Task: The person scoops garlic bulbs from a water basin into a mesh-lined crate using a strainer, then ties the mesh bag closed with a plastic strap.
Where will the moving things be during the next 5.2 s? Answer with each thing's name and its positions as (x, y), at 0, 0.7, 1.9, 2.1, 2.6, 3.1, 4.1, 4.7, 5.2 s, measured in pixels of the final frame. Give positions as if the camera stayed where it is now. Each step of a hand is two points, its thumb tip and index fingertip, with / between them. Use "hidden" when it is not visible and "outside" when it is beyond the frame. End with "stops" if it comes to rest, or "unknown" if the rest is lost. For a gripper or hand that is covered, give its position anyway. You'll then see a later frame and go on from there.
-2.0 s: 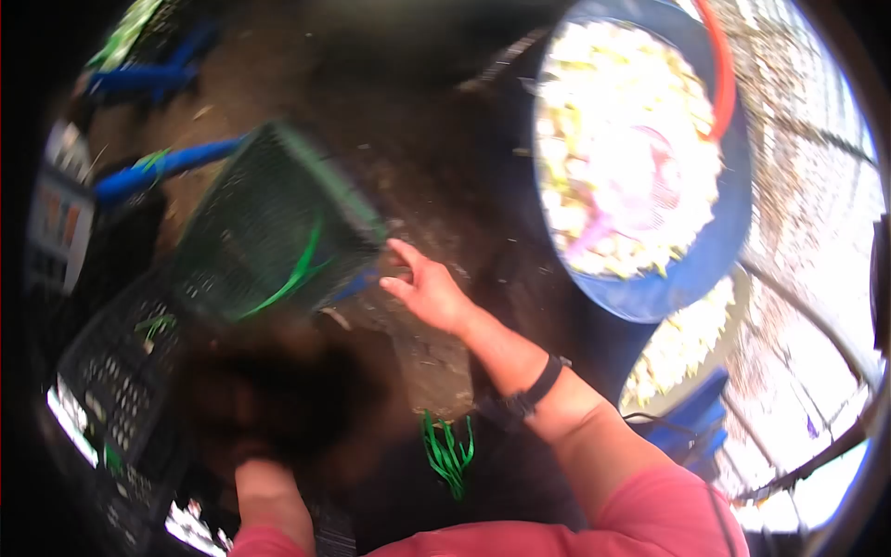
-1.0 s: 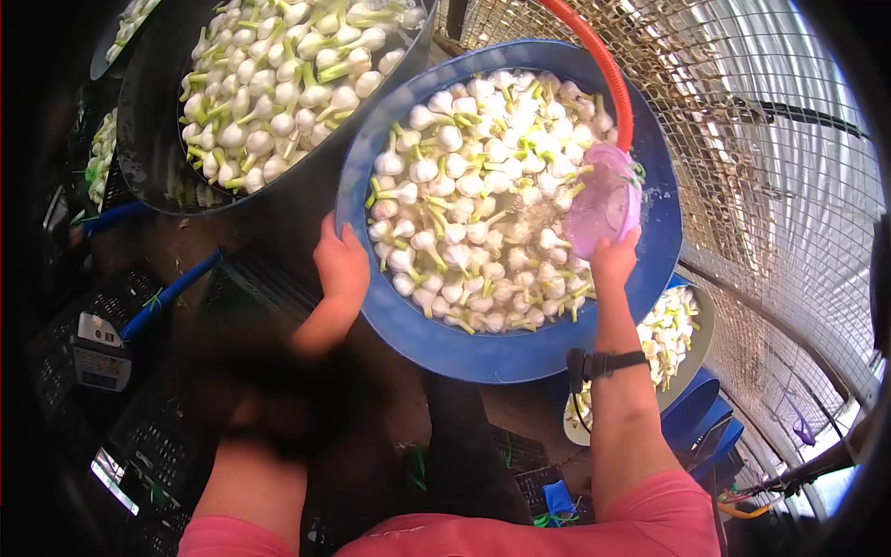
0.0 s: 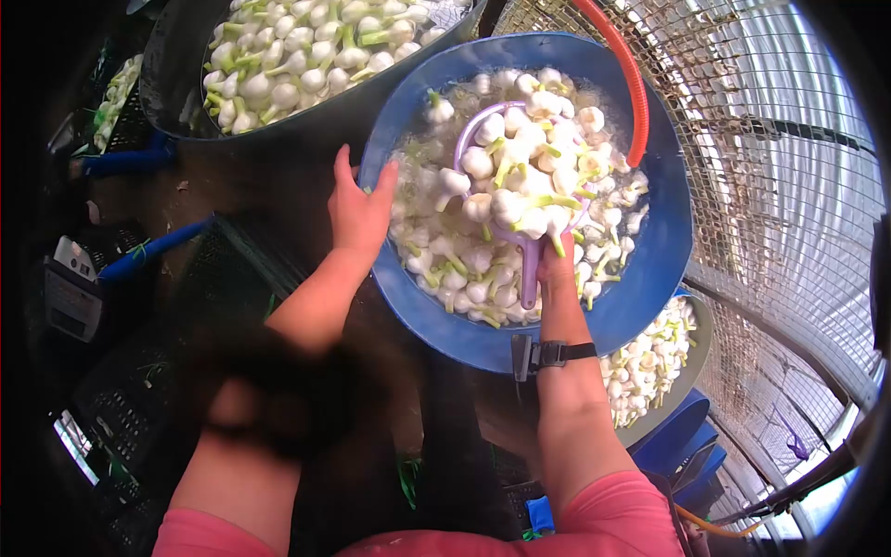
pink plastic strainer: (522, 174) (396, 260) (242, 229) (393, 219) (592, 255) (495, 191) (540, 205) (221, 302) (239, 245)
green mesh bag: (239, 278) (239, 278) (246, 303) stops
left hand: (394, 165)/(352, 151) (286, 374)/(270, 352) (239, 374)/(240, 378) (264, 419)/(260, 416) (310, 280)/(297, 252) (393, 215)/(356, 183) (363, 217)/(350, 189) (282, 390)/(286, 375) (273, 376)/(273, 361)
right hand: (551, 212)/(544, 206) (409, 368)/(426, 333) (263, 300)/(260, 272) (402, 325)/(436, 271) (586, 274)/(604, 260) (515, 214)/(513, 203) (562, 285)/(563, 254) (235, 329)/(202, 304) (248, 310)/(246, 277)

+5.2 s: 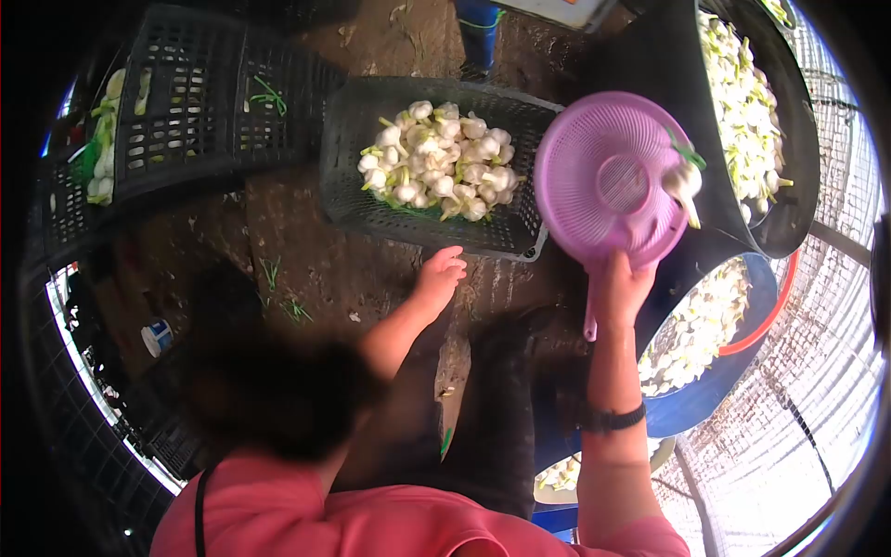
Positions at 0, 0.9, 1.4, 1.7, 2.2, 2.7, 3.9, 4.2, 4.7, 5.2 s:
pink plastic strainer: (615, 181) (673, 370) (670, 368) (669, 374) hidden hidden (581, 205) (540, 153) (618, 174) (808, 185)
left hand: (458, 266)/(462, 251) (469, 141)/(473, 135) (462, 140)/(467, 121) (402, 128)/(395, 112) (460, 140)/(464, 137) (456, 120)/(458, 126) (368, 303)/(377, 288) (340, 323)/(344, 296) (352, 268)/(350, 264) (663, 145)/(644, 113)
right hand: (614, 249)/(632, 227) (656, 397)/(650, 396) (652, 393)/(647, 392) (659, 389)/(653, 387) (668, 372)/(662, 370) (647, 368)/(641, 364) (594, 272)/(610, 248) (550, 218)/(588, 174) (631, 235)/(645, 217) (815, 210)/(818, 211)

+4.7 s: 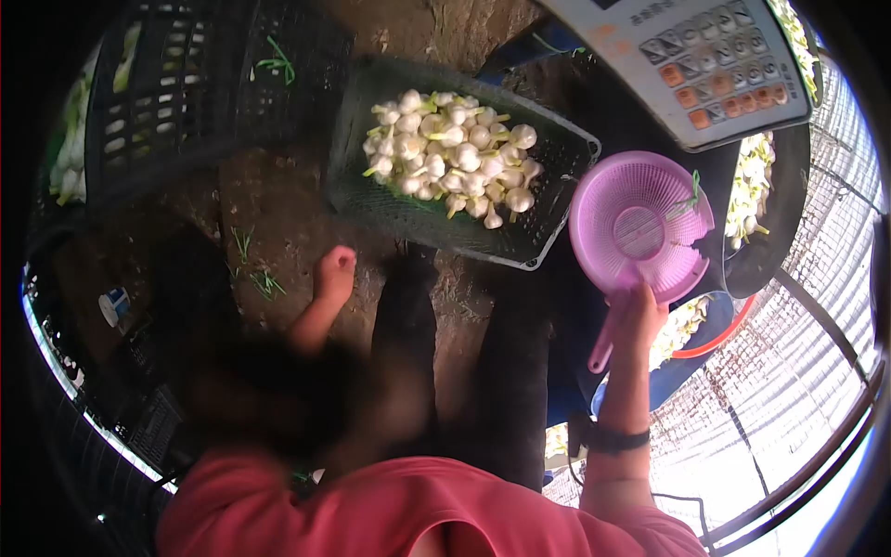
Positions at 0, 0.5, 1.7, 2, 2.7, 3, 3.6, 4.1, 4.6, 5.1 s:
pink plastic strainer: (639, 227) (784, 247) (729, 138) (757, 160) (621, 210) (511, 157) (719, 232) (738, 223) (696, 147) (730, 138)
left hand: (354, 262)/(352, 257) (686, 218)/(678, 182) (748, 129)/(738, 93) (750, 125)/(735, 89) (497, 274)/(491, 257) (442, 237)/(434, 225) (585, 224)/(574, 207) (739, 122)/(728, 99) (740, 123)/(731, 99) (747, 122)/(732, 99)
right hand: (640, 285)/(651, 267) (784, 270)/(786, 269) (727, 169)/(724, 163) (755, 196)/(751, 188) (645, 269)/(643, 248) (537, 215)/(566, 169) (726, 293)/(751, 271) (749, 238)/(750, 227) (697, 165)/(690, 162) (737, 176)/(733, 165)

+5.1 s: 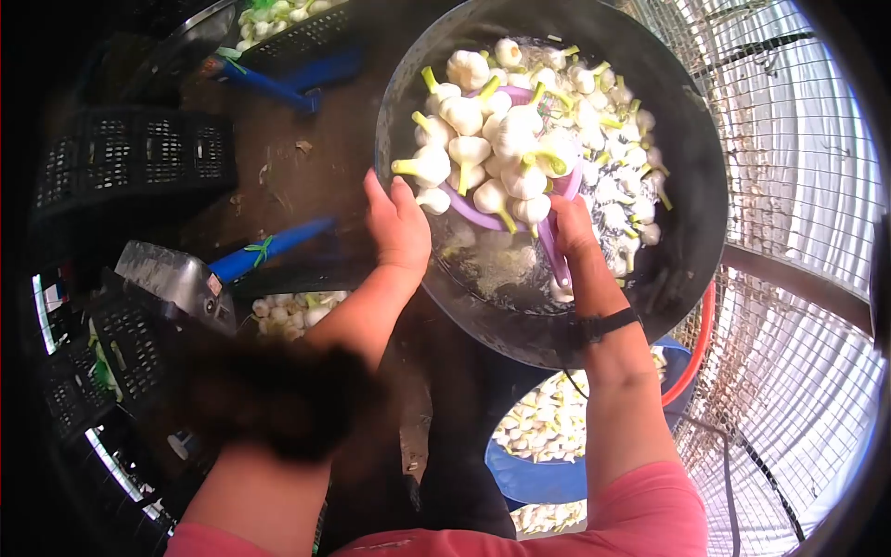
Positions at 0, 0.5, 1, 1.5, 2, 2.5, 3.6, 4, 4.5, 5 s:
pink plastic strainer: (507, 160) (584, 221) (369, 375) (288, 357) (343, 356) (668, 261) (538, 210) (600, 236) (379, 384) (262, 363)
left hand: (398, 178)/(378, 166) (374, 251)/(368, 224) (307, 440)/(324, 408) (291, 388)/(306, 377) (322, 399)/(326, 387) (377, 225)/(351, 204) (404, 198)/(387, 190) (361, 354)/(364, 326) (301, 436)/(304, 426) (285, 408)/(288, 393)
right hand: (544, 200)/(539, 187) (610, 288)/(608, 262) (405, 432)/(411, 401) (322, 391)/(303, 372) (378, 407)/(381, 375) (683, 277)/(701, 258) (575, 263)/(571, 250) (618, 316)/(611, 304) (407, 446)/(412, 428) (291, 395)/(272, 369)

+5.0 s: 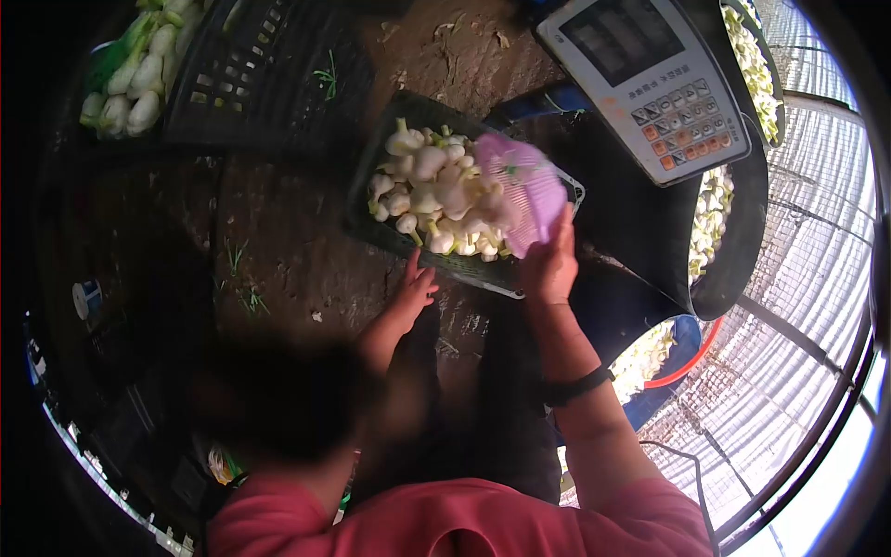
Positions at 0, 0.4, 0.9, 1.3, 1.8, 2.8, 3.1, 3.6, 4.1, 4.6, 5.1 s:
pink plastic strainer: (522, 192) (623, 250) (731, 266) (683, 238) (709, 214) (621, 207) (680, 249) (734, 258) (684, 228) (705, 215) (712, 236)
left hand: (432, 267)/(416, 252) (420, 269)/(410, 256) (368, 375)/(362, 365) (430, 379)/(422, 367) (412, 361)/(402, 350) (490, 250)/(458, 228) (474, 265)/(445, 243) (481, 303)/(463, 287) (462, 322)/(445, 311) (442, 322)/(427, 308) (405, 321)/(393, 307)
right hand: (547, 245)/(576, 206) (636, 303)/(640, 284) (737, 288)/(741, 291) (679, 243)/(677, 241) (711, 251)/(705, 248) (630, 262)/(665, 239) (683, 295)/(684, 287) (731, 290)/(731, 287) (680, 244)/(675, 250) (707, 245)/(698, 247) (712, 267)/(702, 266)

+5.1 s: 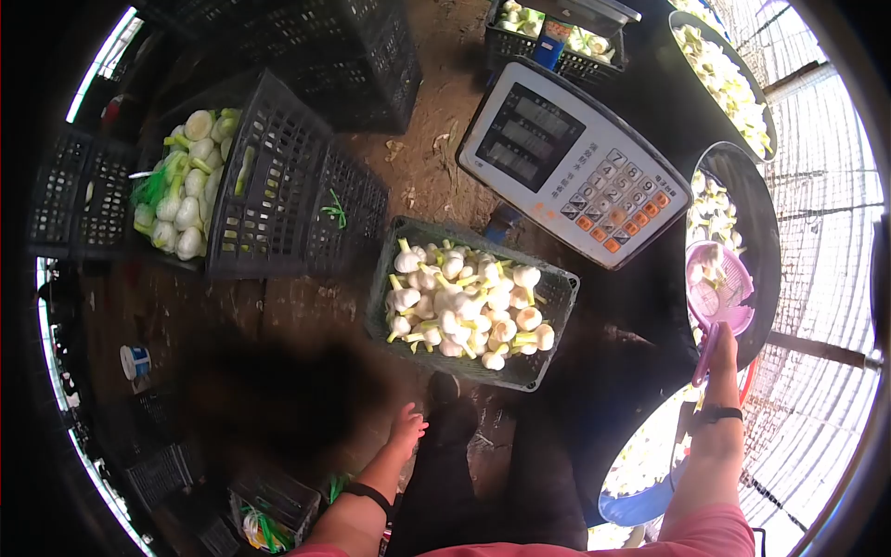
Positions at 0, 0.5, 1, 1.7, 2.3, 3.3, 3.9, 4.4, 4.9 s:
pink plastic strainer: (718, 287) (735, 303) (560, 318) (640, 359) (666, 412) (648, 483) stops
left hand: (421, 416)/(412, 404) (394, 416)/(388, 402) (410, 403)/(406, 390) (387, 428)/(383, 415) (387, 422)/(383, 409) (489, 441)/(488, 428) (495, 458)/(493, 444) (468, 482)/(469, 464) (381, 487)/(377, 469)
right hand: (721, 321)/(711, 322) (724, 344)/(715, 342) (566, 370)/(594, 345) (629, 410)/(651, 399) (643, 456)/(643, 449) (639, 460)/(649, 450) (645, 462)/(652, 445) (558, 462)/(569, 441) (560, 531)/(566, 522)

